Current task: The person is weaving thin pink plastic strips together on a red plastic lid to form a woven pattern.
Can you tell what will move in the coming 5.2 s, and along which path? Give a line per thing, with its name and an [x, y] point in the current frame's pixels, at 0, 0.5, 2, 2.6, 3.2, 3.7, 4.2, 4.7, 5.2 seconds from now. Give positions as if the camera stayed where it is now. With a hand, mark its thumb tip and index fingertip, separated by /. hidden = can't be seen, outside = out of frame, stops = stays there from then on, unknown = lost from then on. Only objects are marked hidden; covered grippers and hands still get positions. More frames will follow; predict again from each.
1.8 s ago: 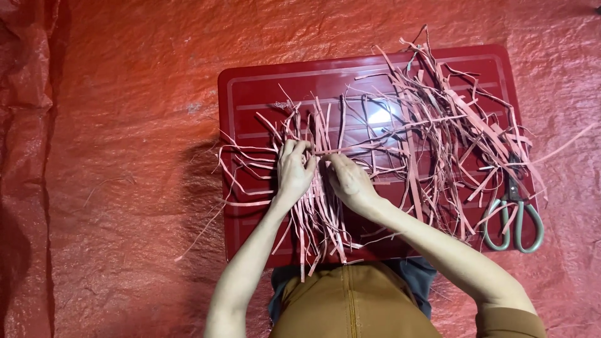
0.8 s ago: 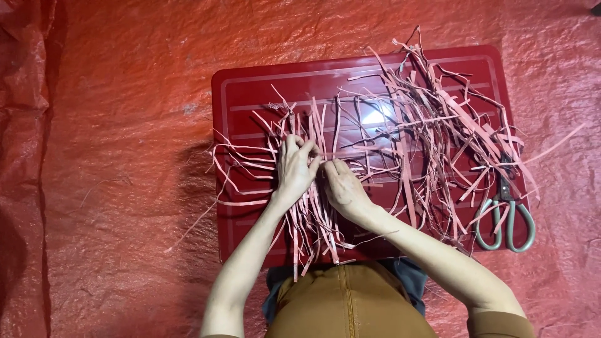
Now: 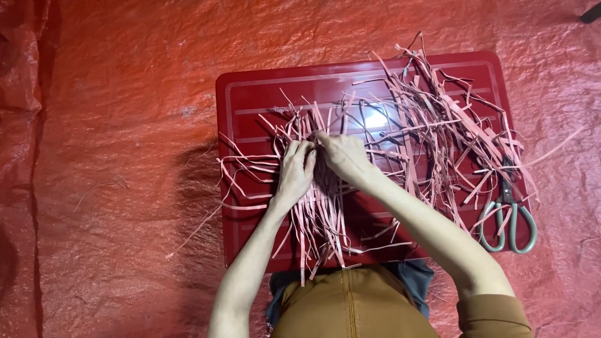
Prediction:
left hand: [314, 153]/[317, 150] [314, 156]/[317, 154] [315, 155]/[316, 155] [313, 155]/[316, 155] [315, 153]/[318, 153] [317, 156]/[322, 154] [317, 164]/[318, 147] [324, 165]/[325, 148] [330, 167]/[330, 151]
right hand: [329, 151]/[321, 141] [327, 140]/[331, 141] [329, 138]/[330, 137] [329, 138]/[329, 137] [323, 136]/[324, 124] [333, 172]/[332, 168] [340, 168]/[338, 162] [343, 155]/[345, 148] [342, 156]/[342, 156]

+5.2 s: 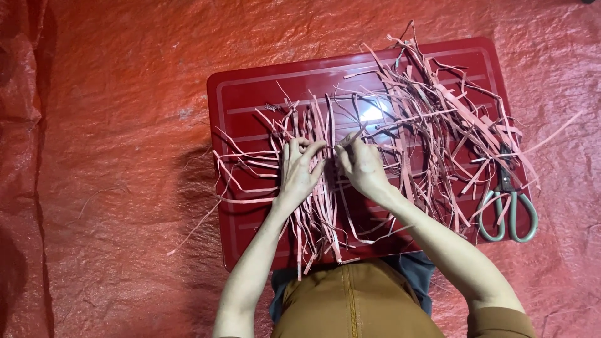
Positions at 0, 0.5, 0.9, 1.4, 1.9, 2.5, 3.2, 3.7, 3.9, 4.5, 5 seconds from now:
left hand: [324, 164]/[324, 148] [318, 155]/[320, 150] [317, 156]/[317, 149] [314, 153]/[315, 147] [315, 152]/[315, 147] [315, 153]/[314, 148] [318, 154]/[315, 148] stops
right hand: [336, 153]/[336, 152] [331, 152]/[331, 143] [325, 150]/[330, 146] [322, 148]/[324, 140] [321, 146]/[323, 143] [318, 149]/[318, 138] [329, 142]/[333, 140] [335, 153]/[330, 140] [325, 160]/[327, 149] [323, 154]/[331, 149] [322, 154]/[335, 152]

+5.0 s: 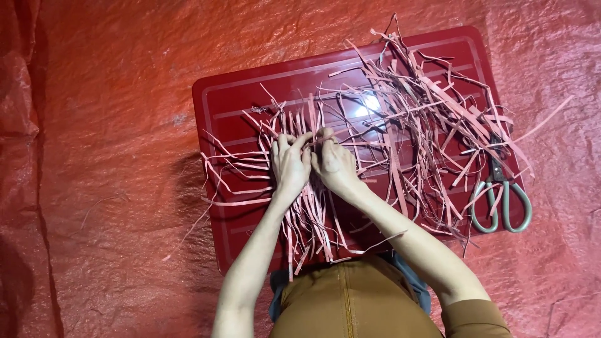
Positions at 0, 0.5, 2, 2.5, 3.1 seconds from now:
left hand: [307, 152]/[310, 139] [310, 152]/[312, 137] [317, 143]/[314, 143] [313, 150]/[312, 145] [304, 148]/[312, 147]
right hand: [308, 155]/[322, 152] [311, 152]/[322, 148] [322, 154]/[331, 145] [314, 159]/[312, 141] [327, 162]/[321, 143]

